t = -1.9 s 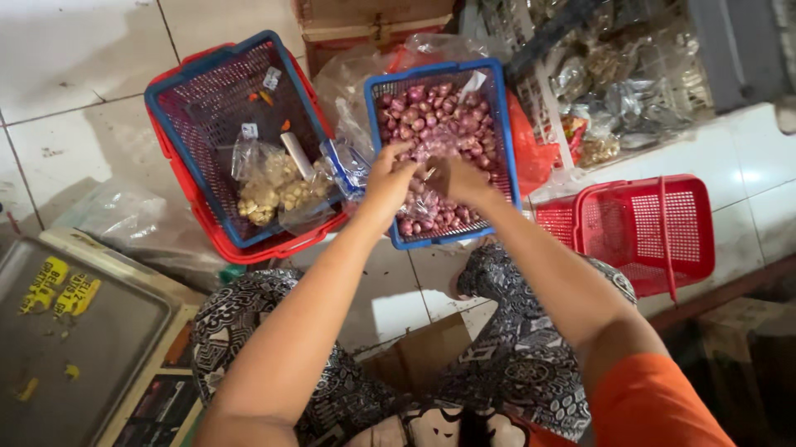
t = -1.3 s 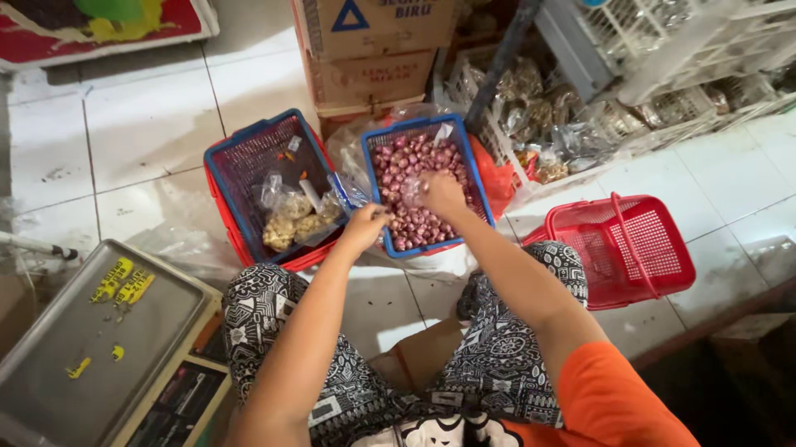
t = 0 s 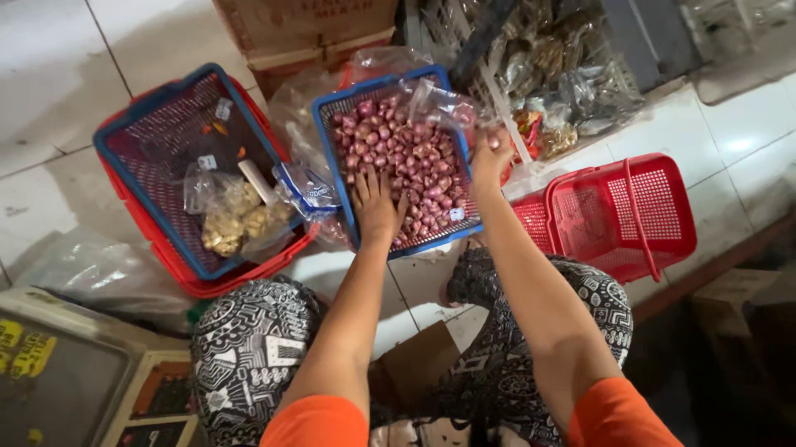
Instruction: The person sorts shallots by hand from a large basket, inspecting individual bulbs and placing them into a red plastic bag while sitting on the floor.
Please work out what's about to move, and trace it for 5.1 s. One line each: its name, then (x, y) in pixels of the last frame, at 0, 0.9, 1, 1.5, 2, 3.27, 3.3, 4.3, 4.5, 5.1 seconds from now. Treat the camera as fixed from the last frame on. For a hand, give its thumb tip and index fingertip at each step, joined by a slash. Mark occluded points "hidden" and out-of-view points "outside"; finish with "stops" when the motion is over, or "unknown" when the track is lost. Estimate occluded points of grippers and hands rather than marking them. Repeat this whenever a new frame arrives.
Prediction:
small clear plastic bag: (445, 109) (466, 150) (461, 154) (273, 168) hidden hidden hidden hidden hidden hidden
purple shallot: hidden hidden hidden hidden hidden hidden hidden hidden (421, 159) (399, 162)
left hand: (404, 197)/(382, 171) (364, 218)/(352, 199) (343, 184)/(333, 173) (246, 153)/(237, 146) (365, 155)/(357, 144) (409, 213)/(397, 186) (406, 213)/(398, 187) (407, 143)/(429, 144) (402, 135)/(421, 140) (380, 138)/(402, 134)
right hand: (479, 130)/(484, 132) (460, 197)/(462, 195) (457, 186)/(457, 181) (295, 220)/(295, 216) (395, 200)/(398, 187) (417, 179)/(414, 157) (417, 179)/(413, 157) (419, 152)/(416, 143) (445, 141)/(442, 131) (447, 111)/(444, 128)

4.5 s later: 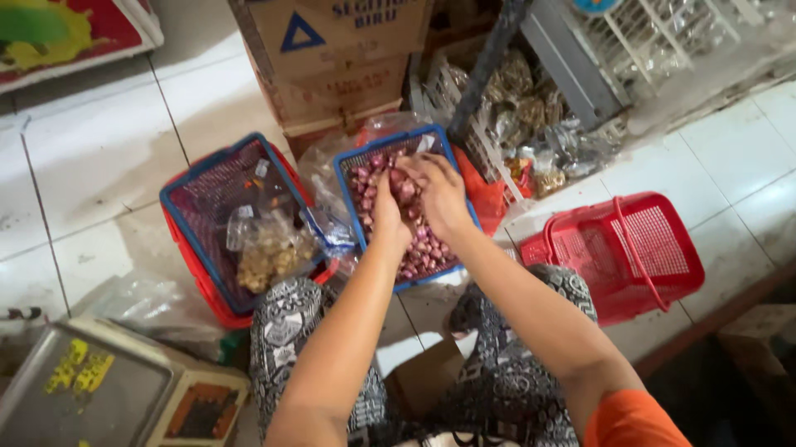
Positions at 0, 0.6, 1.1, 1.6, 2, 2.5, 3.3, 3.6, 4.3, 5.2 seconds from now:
purple shallot: (403, 186) (383, 189) (383, 181) (384, 174) (383, 179) (383, 173) (373, 181) (377, 188) (378, 193) (390, 186)
left hand: (386, 166)/(403, 170) (365, 169)/(384, 164) (382, 183)/(382, 172) (378, 173)/(395, 175) (365, 174)/(385, 179) (369, 169)/(384, 169) (359, 174)/(373, 172) (366, 179)/(376, 173) (367, 175)/(374, 183) (387, 184)/(393, 188)
right hand: (421, 168)/(418, 159) (420, 141)/(418, 156) (406, 161)/(388, 151) (399, 184)/(376, 159) (389, 181)/(395, 186) (404, 176)/(400, 174) (416, 173)/(400, 161) (403, 184)/(393, 171) (406, 184)/(396, 171) (396, 191)/(394, 175)

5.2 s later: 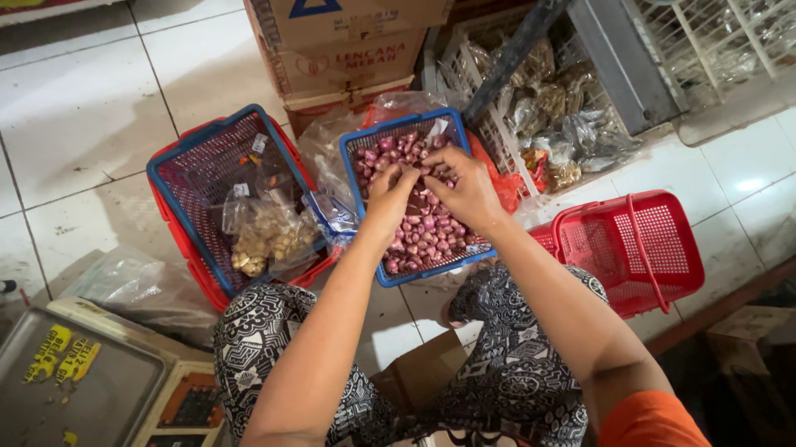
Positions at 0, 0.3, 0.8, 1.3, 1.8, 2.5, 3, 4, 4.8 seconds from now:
left hand: (415, 171)/(420, 175) (416, 173)/(415, 175) (414, 171)/(407, 165) (413, 170)/(408, 168) (416, 173)/(413, 173) (404, 170)/(413, 162) (418, 181)/(420, 169) (356, 156)/(361, 157) (381, 161)/(383, 153)
right hand: (427, 180)/(427, 162) (432, 172)/(428, 161) (435, 171)/(433, 163) (431, 177)/(429, 169) (431, 179)/(433, 170) (435, 181)/(429, 180) (437, 173)/(436, 168) (417, 221)/(406, 207) (423, 186)/(419, 152)

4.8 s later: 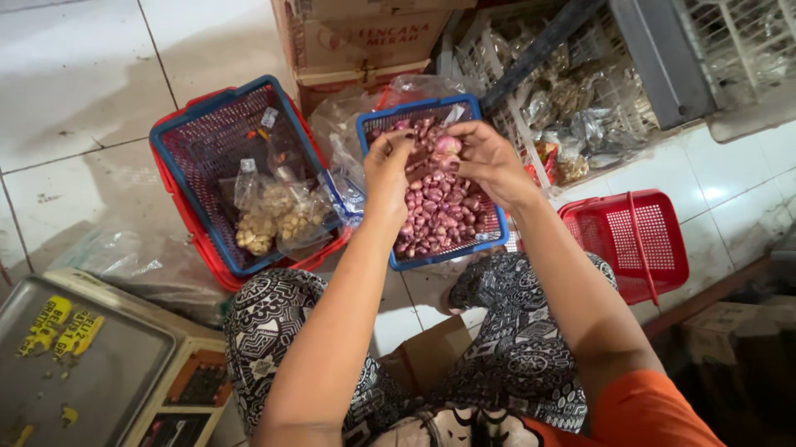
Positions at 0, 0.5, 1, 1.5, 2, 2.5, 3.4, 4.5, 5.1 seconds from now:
large pink shallot: (446, 148) (442, 144) (437, 154) (437, 161) (443, 143) (443, 152) (449, 154) (443, 155) (441, 155)
left hand: (409, 140)/(411, 132) (424, 148)/(432, 149) (430, 160)/(436, 152) (431, 158)/(440, 156) (431, 162)/(432, 139) (432, 161)/(433, 155) (436, 157)/(443, 175) (436, 167)/(439, 155) (433, 165)/(433, 150)
right hand: (453, 168)/(451, 133) (447, 158)/(449, 134) (453, 165)/(444, 148) (461, 154)/(460, 148) (469, 151)/(463, 134) (453, 166)/(451, 139) (449, 160)/(445, 147) (453, 166)/(449, 143) (455, 167)/(454, 144)

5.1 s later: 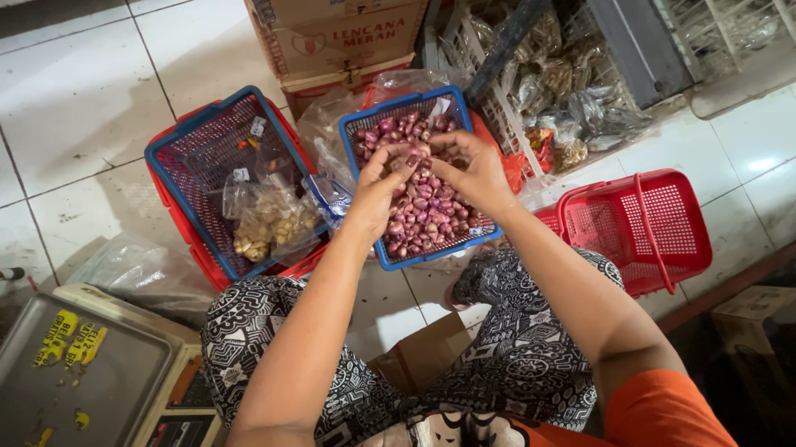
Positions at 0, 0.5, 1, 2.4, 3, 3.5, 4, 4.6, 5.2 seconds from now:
left hand: (411, 165)/(411, 150) (420, 166)/(417, 150) (414, 165)/(424, 156) (412, 168)/(414, 153) (409, 171)/(412, 152) (413, 173)/(416, 156) (418, 168)/(415, 161) (423, 174)/(415, 171) (419, 175)/(414, 163)
right hand: (433, 165)/(431, 142) (437, 161)/(439, 157) (459, 145)/(456, 135) (448, 158)/(437, 138) (424, 171)/(420, 147) (435, 155)/(433, 153) (432, 172)/(432, 161) (436, 173)/(430, 172) (435, 167)/(434, 167)

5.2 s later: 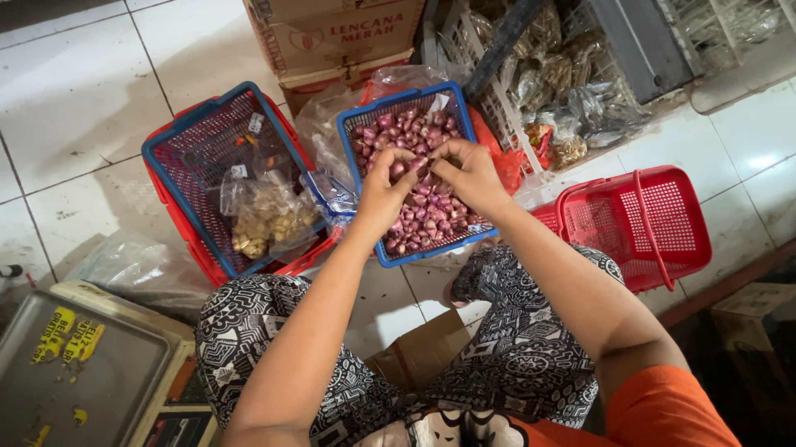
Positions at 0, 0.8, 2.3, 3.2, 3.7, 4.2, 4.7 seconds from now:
large pink shallot: (418, 165) (416, 163) (416, 149) (414, 158) stops
left hand: (418, 173)/(413, 160) (413, 166)/(415, 163) (410, 166)/(410, 142) (408, 169)/(411, 146) (414, 164)/(414, 155) stops
right hand: (434, 165)/(433, 164) (433, 167)/(431, 158) (434, 160)/(433, 156) (434, 161)/(425, 147) (428, 168)/(428, 155) stops

